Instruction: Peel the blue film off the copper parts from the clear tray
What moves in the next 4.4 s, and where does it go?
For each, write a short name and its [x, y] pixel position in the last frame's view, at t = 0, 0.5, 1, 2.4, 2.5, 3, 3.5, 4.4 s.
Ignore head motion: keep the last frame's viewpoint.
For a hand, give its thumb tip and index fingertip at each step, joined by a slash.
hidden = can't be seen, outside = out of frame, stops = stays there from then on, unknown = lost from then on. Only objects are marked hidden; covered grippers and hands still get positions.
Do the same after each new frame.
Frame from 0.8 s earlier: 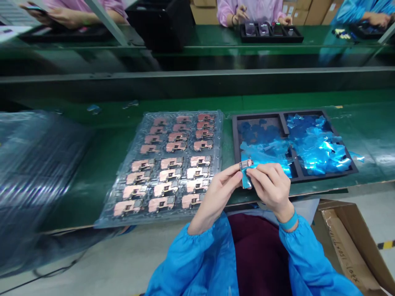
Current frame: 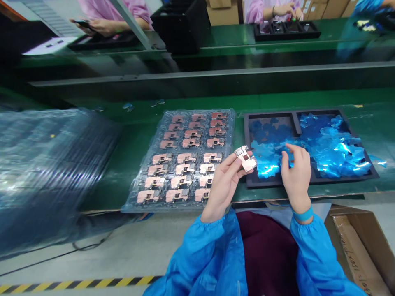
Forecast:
copper part: [246, 160] [249, 163] [250, 169] hidden hidden hidden hidden hidden
copper part: hidden hidden hidden hidden [171, 92] [245, 167] [255, 168] [259, 173]
left hand: [242, 157]/[246, 151] [254, 164]/[250, 161] [246, 165]/[246, 166] unknown
right hand: [286, 155]/[286, 148] [256, 169]/[255, 163] [256, 170]/[253, 169] [260, 173]/[253, 172] [260, 172]/[253, 170] [248, 165]/[248, 169] [261, 168]/[255, 160] [265, 177]/[258, 169]

